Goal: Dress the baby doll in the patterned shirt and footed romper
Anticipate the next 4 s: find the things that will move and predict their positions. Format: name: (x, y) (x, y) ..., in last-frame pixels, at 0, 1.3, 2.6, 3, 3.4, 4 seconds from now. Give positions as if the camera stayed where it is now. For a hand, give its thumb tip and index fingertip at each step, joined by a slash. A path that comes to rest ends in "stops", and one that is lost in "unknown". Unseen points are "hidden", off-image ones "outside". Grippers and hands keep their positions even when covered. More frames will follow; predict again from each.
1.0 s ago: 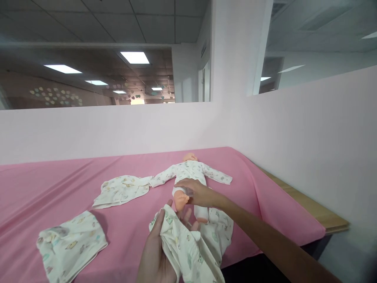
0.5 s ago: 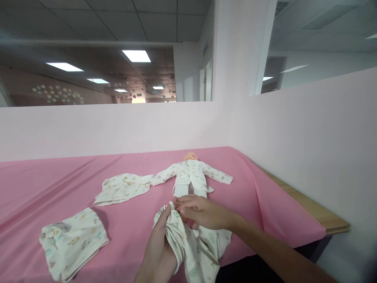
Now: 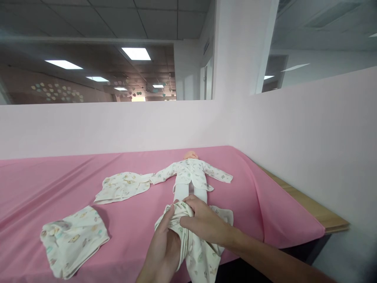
white patterned romper pants: (194, 236) (195, 228) (193, 229) (197, 218) (198, 206) (201, 216)
left hand: (179, 204)/(184, 197) (180, 226)/(178, 217) (186, 221)/(171, 205) (177, 223)/(170, 211) (176, 228)/(172, 217) (207, 207)/(198, 203)
right hand: (186, 220)/(187, 218) (189, 200)/(190, 199) (207, 238)/(198, 240) (213, 204)/(213, 208) (215, 191)/(217, 196) (220, 223)/(224, 233)

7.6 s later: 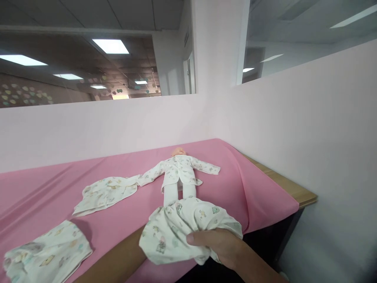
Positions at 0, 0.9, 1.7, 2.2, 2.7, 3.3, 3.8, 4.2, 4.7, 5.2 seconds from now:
white patterned romper pants: (188, 226) (196, 229) (189, 235) (192, 231) (196, 227) (188, 220) (187, 218) (190, 217) (187, 212) (184, 212)
right hand: (187, 238)/(185, 235) (201, 210)/(194, 205) (197, 226)/(198, 246) unknown

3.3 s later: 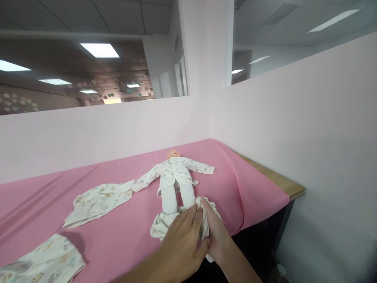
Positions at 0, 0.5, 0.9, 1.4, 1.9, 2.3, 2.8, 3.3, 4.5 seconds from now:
white patterned romper pants: (184, 221) (183, 219) (186, 218) (182, 213) (180, 213) (177, 215) (173, 207) (177, 204) (180, 199)
left hand: (205, 239)/(204, 208) (192, 220)/(198, 214) (185, 212)/(191, 212) (179, 206)/(185, 197) (168, 213)/(168, 204) (162, 200)/(157, 205) (160, 175)/(159, 181) (161, 181)/(152, 189) (159, 176)/(160, 180)
right hand: (200, 197)/(190, 205) (199, 199)/(194, 203) (195, 200)/(200, 206) (189, 223)/(184, 210) (208, 198)/(205, 199) (169, 200)/(174, 203) (167, 189)/(168, 187) (188, 177)/(194, 182) (186, 165)/(184, 165)

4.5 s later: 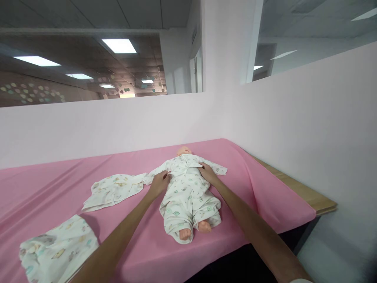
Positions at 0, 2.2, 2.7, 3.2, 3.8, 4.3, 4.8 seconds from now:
left hand: (170, 173)/(171, 177) (170, 174)/(172, 175) (170, 194)/(173, 189) (170, 183)/(170, 182) (171, 172)/(170, 174) (171, 159)/(171, 161) (174, 157)/(181, 158)
right hand: (197, 165)/(195, 164) (202, 170)/(202, 174) (208, 187)/(203, 185) (204, 175)/(205, 175) (202, 168)/(202, 170) (197, 165)/(197, 168) (197, 167)/(199, 168)

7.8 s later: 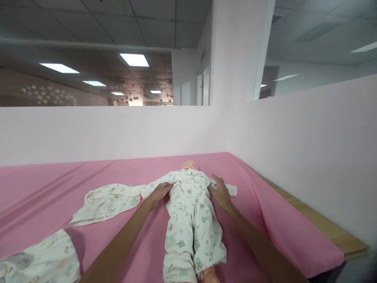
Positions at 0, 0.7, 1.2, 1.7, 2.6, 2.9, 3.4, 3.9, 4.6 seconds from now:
right hand: (208, 183)/(209, 179) (204, 190)/(203, 188) (214, 193)/(212, 195) (214, 199)/(216, 206) (214, 199)/(210, 194) (201, 194)/(197, 196) (192, 198)/(191, 204) (209, 189)/(208, 191) (208, 190)/(206, 201)

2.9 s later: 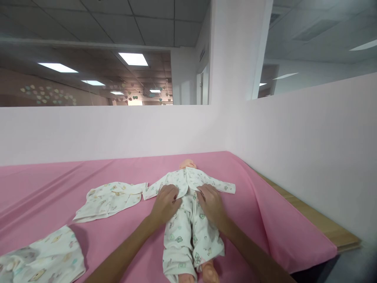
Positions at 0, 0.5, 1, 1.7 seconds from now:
left hand: (175, 197)/(172, 200) (186, 201)/(187, 203) (169, 188)/(169, 197) (167, 193)/(168, 191)
right hand: (200, 192)/(196, 193) (191, 196)/(191, 201) (208, 186)/(207, 189) (207, 187)/(205, 198)

